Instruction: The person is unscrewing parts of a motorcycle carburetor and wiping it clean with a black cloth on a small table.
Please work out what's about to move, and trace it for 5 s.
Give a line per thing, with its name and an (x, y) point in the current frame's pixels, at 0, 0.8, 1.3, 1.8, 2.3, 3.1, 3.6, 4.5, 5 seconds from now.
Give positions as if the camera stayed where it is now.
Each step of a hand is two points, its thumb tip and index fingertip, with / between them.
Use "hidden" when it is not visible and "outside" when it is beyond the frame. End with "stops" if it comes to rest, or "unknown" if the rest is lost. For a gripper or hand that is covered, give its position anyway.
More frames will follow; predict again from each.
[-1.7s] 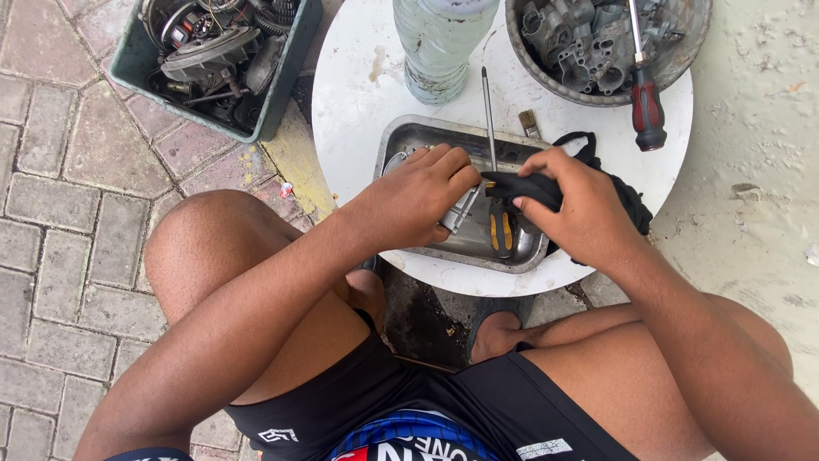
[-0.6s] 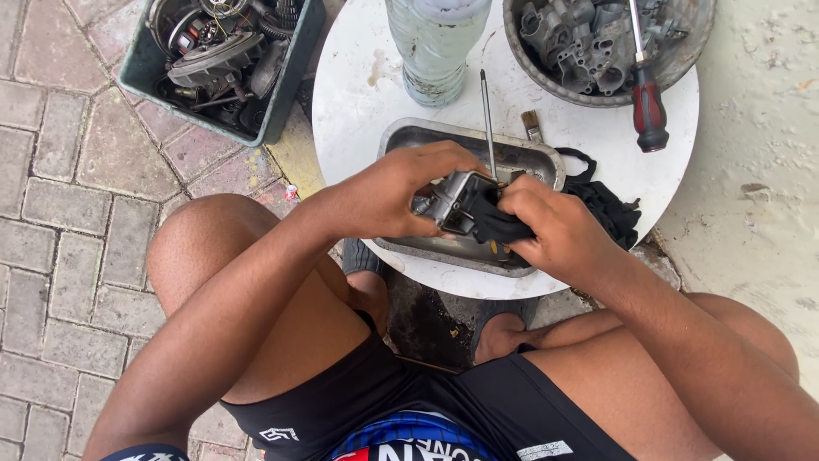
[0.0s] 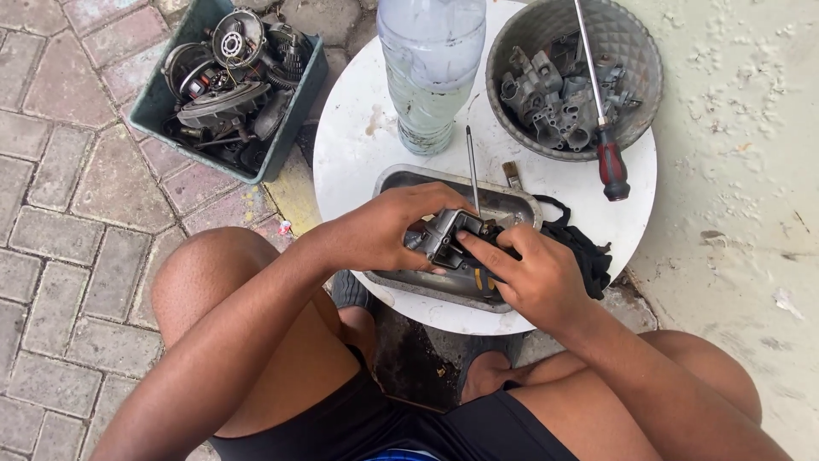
silver carburetor float bowl: (444, 238) (439, 246) (438, 246) (441, 241) (441, 235) (437, 241) (431, 238) (438, 247) (449, 213)
black cloth: (569, 256) (553, 256) (549, 254) (533, 257) (510, 248) (506, 255) (519, 252) (488, 259) (484, 254)
left hand: (447, 270)/(473, 210) (442, 280)/(472, 222) (444, 281)/(473, 220) (440, 275)/(472, 211) (446, 274)/(471, 208) (437, 282)/(452, 224) (438, 281)/(448, 224) (439, 251)/(456, 223) (451, 223)/(475, 207)
right hand: (486, 252)/(467, 234) (478, 267)/(462, 252) (485, 257)/(467, 247) (478, 259)/(462, 249) (494, 240)/(496, 214) (470, 264)/(462, 255) (469, 261)/(459, 253) (495, 245)/(482, 229) (474, 249)/(480, 231)

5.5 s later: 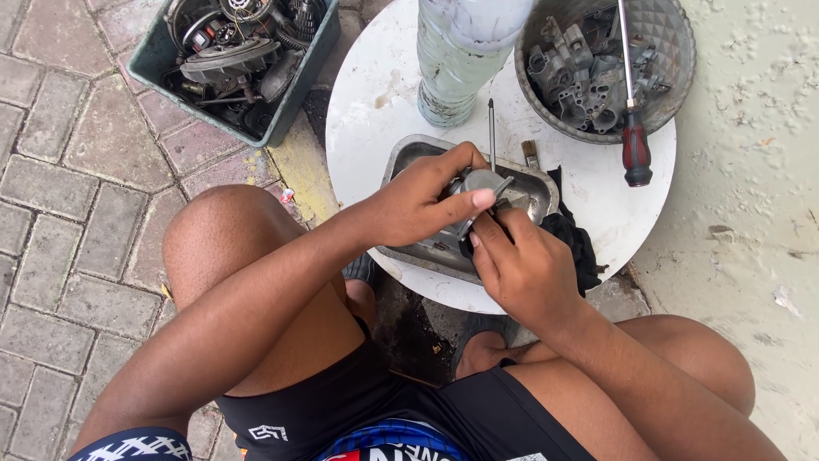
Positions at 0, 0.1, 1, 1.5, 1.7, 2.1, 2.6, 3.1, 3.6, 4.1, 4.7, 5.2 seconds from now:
silver carburetor float bowl: (481, 196) (481, 197) (484, 199) (478, 180) (485, 182) (472, 183) (476, 190) (474, 190) (475, 192) (471, 193) (472, 211) (465, 207)
black cloth: (567, 250) (569, 249) (559, 253) (503, 242) (558, 252) (487, 261) (486, 263) (468, 264) (466, 269) (482, 275) (461, 274) (460, 268)
left hand: (486, 193)/(485, 183) (484, 178)/(483, 182) (465, 167)/(494, 176) (455, 139)/(501, 159) (462, 144)/(507, 164) (451, 139)/(495, 156) (452, 151)/(495, 174) (447, 153)/(494, 174) (450, 150)/(497, 175) (450, 144)/(494, 170) (473, 162)/(477, 200) (467, 150)/(469, 207)
right hand: (477, 233)/(472, 216) (467, 236)/(467, 214) (467, 237)/(465, 219) (500, 223)/(491, 204) (477, 228)/(472, 203) (485, 233)/(476, 215) (480, 232)/(464, 217) (478, 233)/(470, 210) (482, 237)/(469, 215) (495, 238)/(491, 214) (469, 249)/(464, 235) (472, 248)/(472, 225)

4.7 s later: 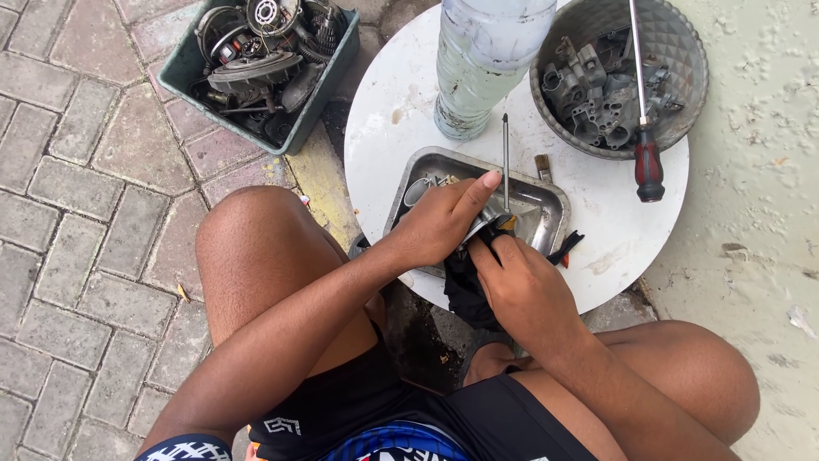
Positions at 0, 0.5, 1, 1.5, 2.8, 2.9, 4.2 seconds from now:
black cloth: (471, 284) (471, 278) (470, 280) (466, 281) (517, 278) (513, 282) (490, 287)
left hand: (486, 176)/(489, 213) (481, 164)/(481, 219) (480, 170)/(479, 235) (483, 169)/(478, 234) (505, 246)/(488, 209) (502, 271)/(499, 205) (498, 260)/(499, 197)
right hand: (480, 260)/(475, 246) (483, 259)/(484, 237) (483, 269)/(480, 248) (482, 267)/(473, 247) (549, 242)/(538, 214) (542, 241)/(535, 205) (519, 262)/(508, 228)

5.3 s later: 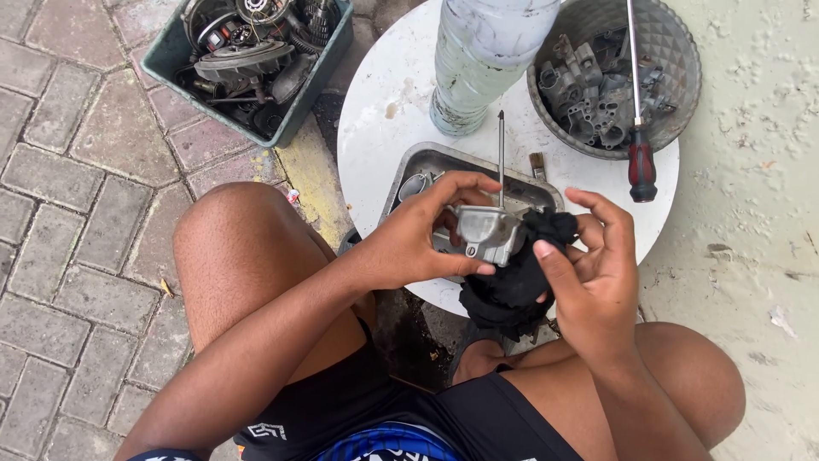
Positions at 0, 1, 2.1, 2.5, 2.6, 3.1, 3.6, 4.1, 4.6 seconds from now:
silver carburetor float bowl: (488, 236) (467, 229) (461, 240) (454, 246) (463, 234) (491, 239) (609, 223) (598, 211) (535, 227)
black cloth: (514, 279) (489, 276) (489, 282) (482, 287) (485, 286) (489, 285) (526, 276) (508, 258) (471, 277)
left hand: (493, 264)/(496, 188) (473, 200)/(482, 189) (476, 196)/(485, 166) (474, 205)/(489, 175) (468, 198)/(486, 170) (506, 217)/(504, 169) (493, 268)/(540, 233) (477, 246)/(518, 215) (478, 230)/(494, 232)
right hand: (545, 244)/(569, 207) (510, 235)/(515, 194) (508, 246)/(501, 205) (501, 262)/(474, 243) (506, 268)/(482, 251) (466, 276)/(506, 193) (578, 259)/(619, 185) (563, 238)/(597, 187) (510, 254)/(548, 191)

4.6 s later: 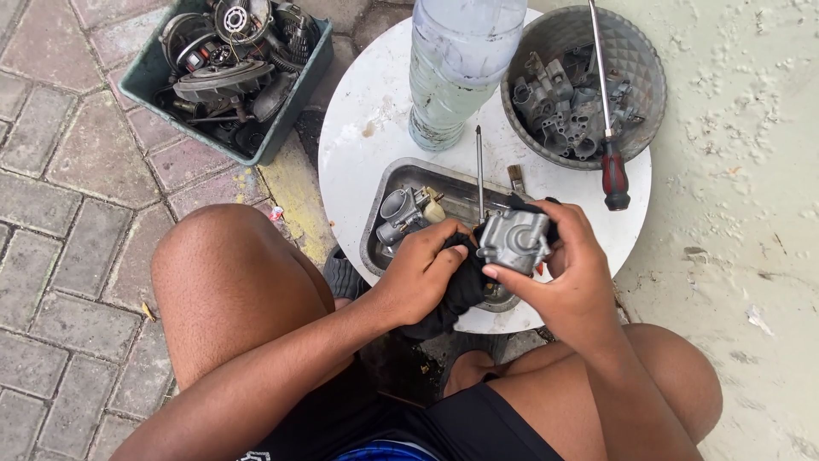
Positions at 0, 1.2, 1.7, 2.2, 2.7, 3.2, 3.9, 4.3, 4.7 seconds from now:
silver carburetor float bowl: (514, 241) (475, 241) (470, 240) (468, 227) (468, 234) (472, 230) (472, 234) (468, 242) (461, 213)
black cloth: (454, 292) (440, 308) (438, 305) (435, 302) (438, 309) (440, 300) (437, 301) (432, 309) (442, 284)
left hand: (459, 245)/(475, 247) (455, 245)/(479, 248) (457, 247)/(483, 234) (443, 227)/(472, 229) (450, 233)/(475, 231) (439, 228)/(471, 226) (434, 235)/(450, 221) (449, 243)/(479, 234) (441, 212)/(460, 213)
right hand: (491, 268)/(525, 205) (486, 279)/(505, 255) (513, 264)/(503, 214) (528, 263)/(497, 238) (490, 264)/(491, 242) (529, 270)/(526, 248) (521, 289)/(505, 268) (502, 275)/(494, 234) (514, 259)/(512, 234)

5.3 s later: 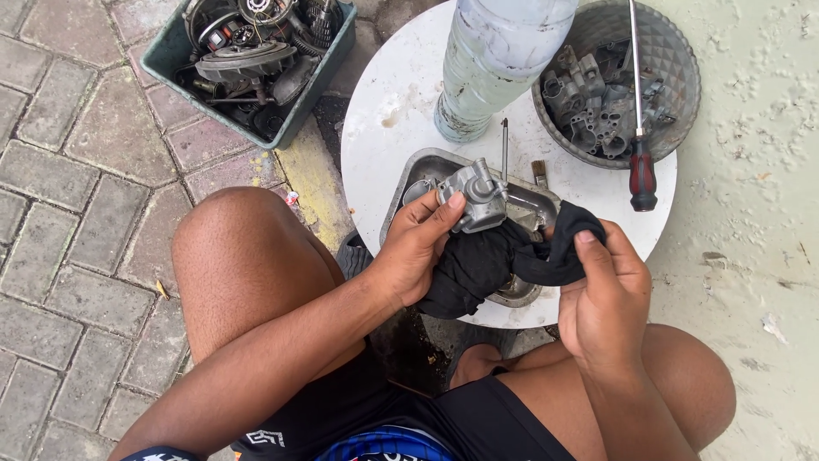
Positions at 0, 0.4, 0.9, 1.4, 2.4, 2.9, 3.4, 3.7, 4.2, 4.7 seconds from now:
silver carburetor float bowl: (473, 196) (459, 191) (462, 191) (463, 208) (463, 205) (476, 229) (473, 231) (469, 225) (472, 237) (476, 251)
black cloth: (493, 262) (481, 252) (458, 268) (481, 282) (507, 310) (502, 302) (511, 282) (510, 306) (502, 288) (493, 284)
left hand: (461, 188)/(468, 204) (449, 179)/(452, 189) (442, 179)/(447, 188) (458, 207)/(462, 182) (470, 217)/(473, 184) (492, 249)/(478, 202) (492, 255)/(485, 207) (487, 257)/(480, 199) (480, 300)/(476, 217) (470, 254)/(482, 233)
right hand: (583, 232)/(572, 221) (534, 257)/(564, 193) (492, 275)/(502, 261) (507, 312)/(521, 246) (520, 279)/(517, 264) (518, 260)/(514, 252) (517, 266)/(524, 239) (515, 284)/(506, 256) (502, 294)/(490, 274) (455, 301)/(491, 252)

